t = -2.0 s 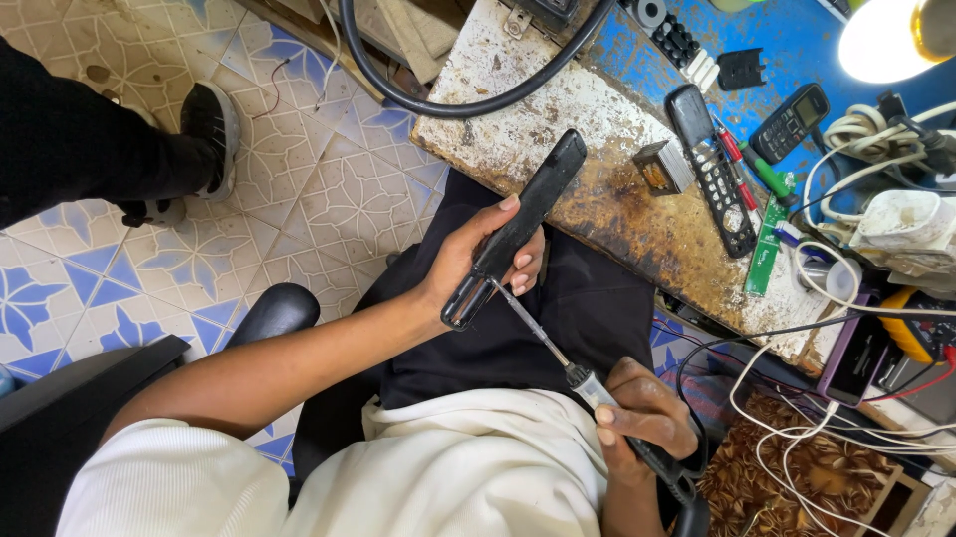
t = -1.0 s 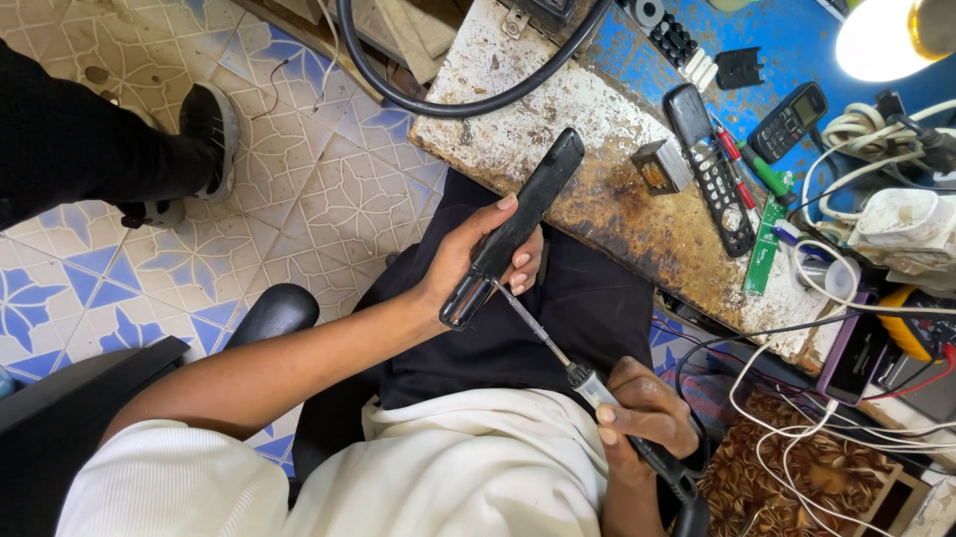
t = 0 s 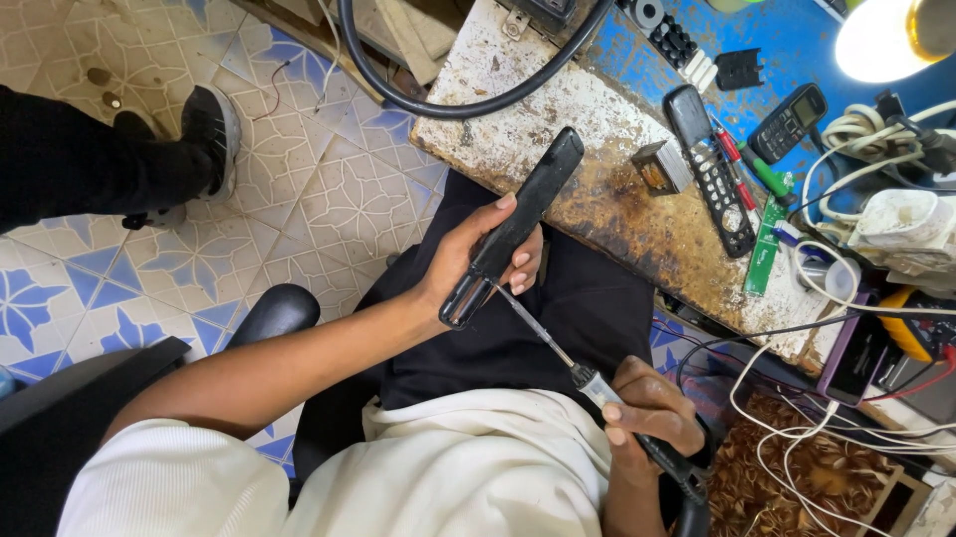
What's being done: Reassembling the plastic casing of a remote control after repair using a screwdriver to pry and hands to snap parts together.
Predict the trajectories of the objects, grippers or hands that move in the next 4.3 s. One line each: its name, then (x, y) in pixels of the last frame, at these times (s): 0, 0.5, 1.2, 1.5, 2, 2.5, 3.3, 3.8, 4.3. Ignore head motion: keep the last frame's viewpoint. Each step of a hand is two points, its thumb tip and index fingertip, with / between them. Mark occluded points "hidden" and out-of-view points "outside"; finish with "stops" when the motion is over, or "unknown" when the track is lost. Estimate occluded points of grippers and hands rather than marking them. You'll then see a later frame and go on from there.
black remote control back casing: (512, 228) (513, 228) (510, 230) (518, 234) (522, 231) (527, 233) stops
screwdriver-like soldering iron with black handle: (596, 389) (601, 388) (632, 389) (661, 384) (647, 387) (602, 385) (601, 387) (603, 387) (595, 386)
left hand: (516, 202)/(539, 229) (514, 200)/(541, 223) (510, 201)/(545, 224) (520, 207)/(551, 232) (523, 204)/(551, 228) (533, 218)/(520, 238) (540, 225)/(522, 241) (531, 214)/(531, 238) (529, 215)/(530, 241)
right hand: (607, 422)/(607, 408) (612, 424)/(611, 407) (657, 425)/(650, 412) (694, 424)/(688, 409) (684, 424)/(672, 407) (621, 425)/(615, 408) (620, 428)/(616, 409) (624, 423)/(618, 408) (615, 424)/(609, 404)

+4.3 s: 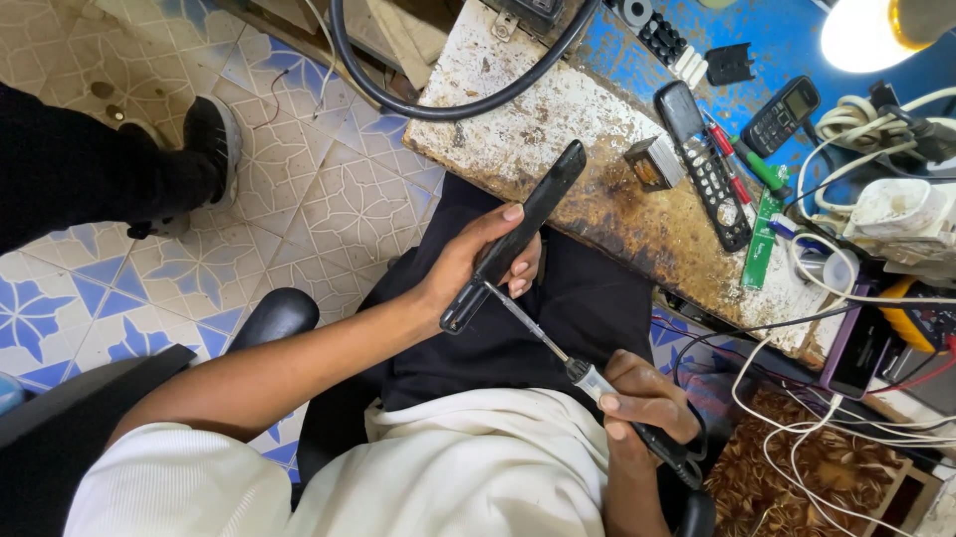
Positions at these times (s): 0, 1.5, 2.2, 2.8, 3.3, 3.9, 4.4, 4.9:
left hand: (521, 214)/(522, 240) (517, 208)/(534, 236) (516, 207)/(528, 239) (516, 206)/(526, 242) (512, 204)/(536, 234) stops

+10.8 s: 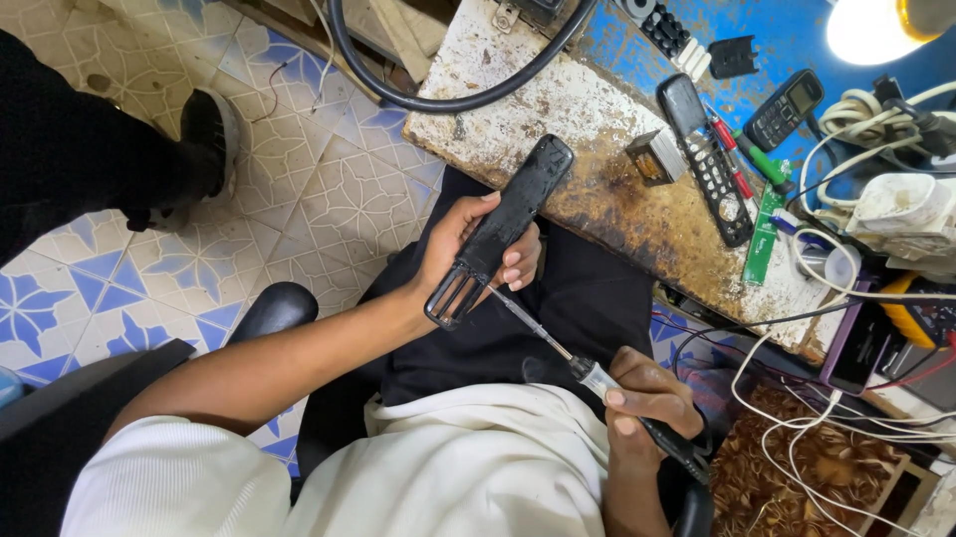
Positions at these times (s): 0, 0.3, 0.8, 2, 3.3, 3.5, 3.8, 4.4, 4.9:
left hand: (501, 198)/(533, 223) (507, 200)/(538, 225) (516, 203)/(538, 234) stops
right hand: (618, 414)/(608, 398) (619, 414)/(611, 397) (604, 410)/(597, 391) (598, 412)/(588, 400) stops

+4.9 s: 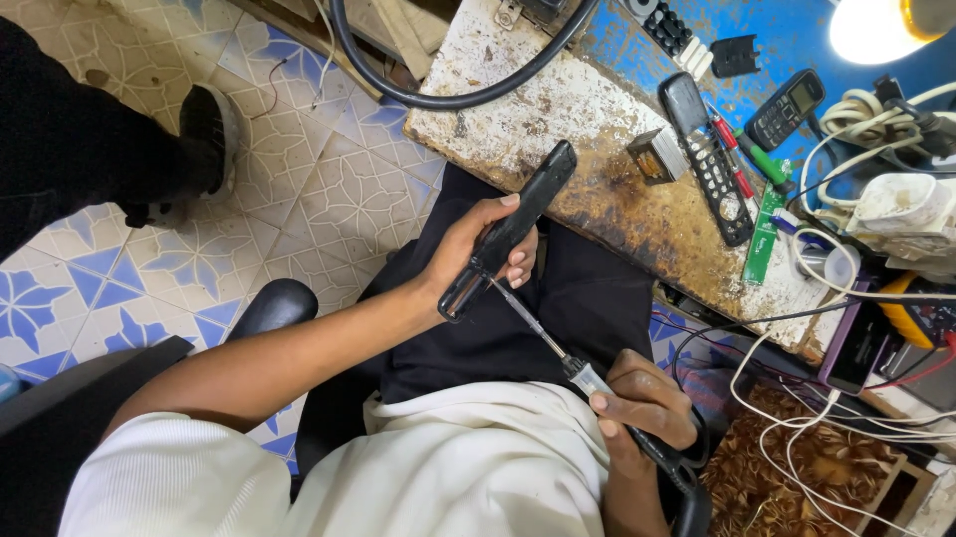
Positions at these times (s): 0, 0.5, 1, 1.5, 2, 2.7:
screwdriver-like soldering iron with black handle: (587, 379) (586, 379) (585, 379) (624, 353) (611, 341) (609, 348)
right hand: (600, 411)/(591, 396) (601, 415)/(592, 398) (601, 413)/(591, 398) (666, 368)/(654, 362) (655, 356)/(637, 349) (646, 362)/(636, 360)

